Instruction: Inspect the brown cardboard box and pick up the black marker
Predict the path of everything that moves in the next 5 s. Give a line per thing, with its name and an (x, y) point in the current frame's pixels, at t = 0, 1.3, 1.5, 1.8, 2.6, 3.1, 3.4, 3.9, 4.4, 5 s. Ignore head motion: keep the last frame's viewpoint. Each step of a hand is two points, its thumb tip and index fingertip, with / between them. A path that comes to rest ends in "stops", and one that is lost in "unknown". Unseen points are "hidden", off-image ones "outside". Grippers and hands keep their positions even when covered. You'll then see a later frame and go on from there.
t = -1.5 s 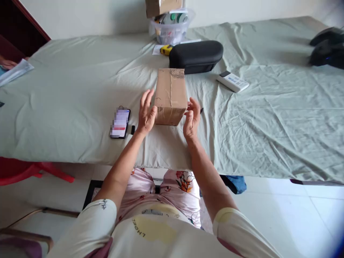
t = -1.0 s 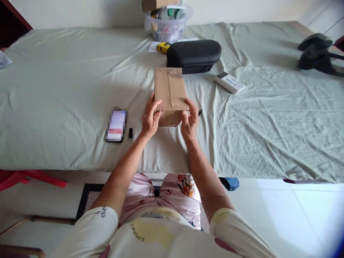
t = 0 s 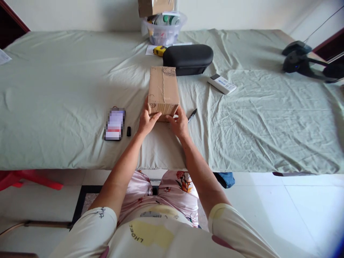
left hand: (161, 112)/(149, 97) (155, 118)/(146, 99) (156, 116)/(147, 99) (153, 107)/(148, 98) (155, 112)/(153, 101) (153, 110)/(153, 101) (150, 106)/(153, 102) (157, 110)/(158, 104) (156, 111)/(159, 106) (145, 105)/(148, 103)
right hand: (166, 116)/(172, 102) (164, 118)/(173, 102) (167, 115)/(173, 102) (172, 112)/(174, 101) (174, 110)/(175, 105) (175, 110)/(176, 106) (170, 113)/(171, 112) (164, 115)/(164, 113) (159, 116)/(154, 111) (188, 105)/(185, 99)

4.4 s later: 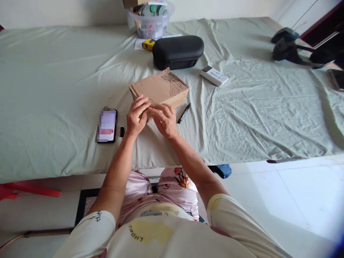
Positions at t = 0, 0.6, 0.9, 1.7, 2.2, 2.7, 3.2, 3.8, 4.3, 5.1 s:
brown cardboard box with pen marks: (160, 92) (156, 95) (150, 94) (152, 91) (152, 93) (156, 91) (145, 89) (149, 90) (151, 90) (156, 88)
left hand: (148, 109)/(151, 103) (136, 104)/(139, 101) (126, 99)/(124, 95) (156, 112)/(149, 99) (154, 113)/(149, 98) (153, 113)/(139, 98) (146, 109)/(140, 95) (145, 108)/(147, 98) (153, 112)/(152, 96) (144, 117)/(145, 114)
right hand: (152, 114)/(147, 109) (181, 100)/(178, 94) (170, 104)/(170, 100) (162, 109)/(157, 104) (169, 100)/(168, 97) (177, 97)/(175, 97) (175, 101)/(174, 104) (168, 110)/(168, 112) (167, 109)/(167, 108) (164, 109)/(166, 109)

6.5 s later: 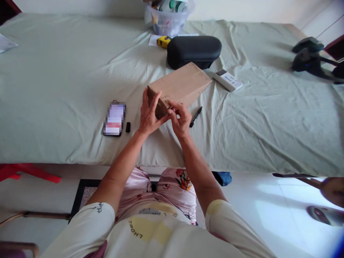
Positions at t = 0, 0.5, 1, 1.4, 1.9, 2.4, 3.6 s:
brown cardboard box with pen marks: (177, 88) (176, 91) (169, 99) (157, 91) (190, 85) (183, 90) (165, 86)
left hand: (172, 115)/(159, 90) (165, 112)/(156, 92) (149, 107)/(141, 83) (126, 100)/(116, 79) (155, 107)/(154, 98) (159, 111)/(155, 91) (150, 104)/(134, 81)
right hand: (169, 109)/(166, 102) (185, 100)/(193, 88) (200, 96)/(197, 91) (192, 100)/(184, 97) (220, 109)/(220, 87) (200, 115)/(205, 94) (170, 118)/(174, 104)

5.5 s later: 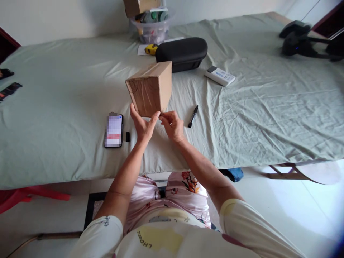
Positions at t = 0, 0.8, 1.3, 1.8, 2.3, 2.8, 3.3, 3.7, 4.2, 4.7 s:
brown cardboard box with pen marks: (150, 89) (151, 90) (164, 93) (161, 92) (163, 92) (162, 93) (161, 94) (165, 97) (172, 100) (164, 97)
left hand: (158, 112)/(133, 101) (152, 110)/(137, 102) (152, 112)/(148, 105) (154, 114)/(145, 102) (169, 121)/(143, 98) (168, 122)/(141, 98) (169, 121)/(141, 99) (166, 120)/(141, 98) (160, 127)/(139, 95) (148, 114)/(138, 92)
right hand: (159, 116)/(163, 116) (164, 112)/(169, 114) (184, 103)/(176, 113) (180, 106)/(172, 116) (170, 109)/(168, 123) (166, 114)/(165, 123) (164, 117)/(162, 121) (172, 107)/(168, 110) (209, 95)/(202, 106) (199, 98)/(193, 106)

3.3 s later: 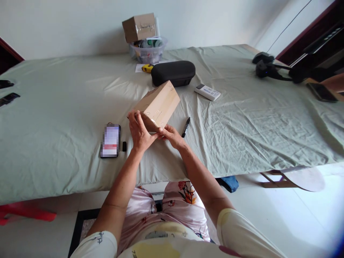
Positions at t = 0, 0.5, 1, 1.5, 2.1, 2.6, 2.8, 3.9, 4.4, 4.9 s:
brown cardboard box with pen marks: (156, 107) (160, 110) (166, 113) (159, 110) (153, 112) (153, 111) (158, 112) stops
left hand: (164, 131)/(138, 111) (161, 130)/(138, 110) (156, 137)/(136, 108) (145, 125)/(135, 105) (133, 118)/(129, 107) (139, 119)/(131, 108) (138, 120)/(132, 106) (141, 120)/(141, 112) stops
right hand: (159, 127)/(157, 131) (166, 119)/(163, 121) (198, 109)/(193, 118) (190, 111)/(185, 118) (177, 115)/(175, 117) (175, 115)/(175, 119) (178, 115)/(179, 117) (181, 115)/(180, 115) (181, 115)/(179, 116) (189, 115)/(183, 117)

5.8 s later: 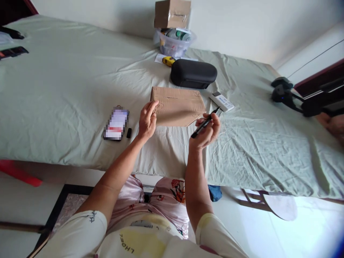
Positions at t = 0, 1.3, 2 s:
black marker: (204, 125) (163, 130) (214, 124)
left hand: (154, 113)/(157, 102) (156, 114)/(156, 102) (141, 114)/(138, 100)
right hand: (211, 122)/(210, 112) (155, 125)/(152, 122) (209, 123)/(214, 112)

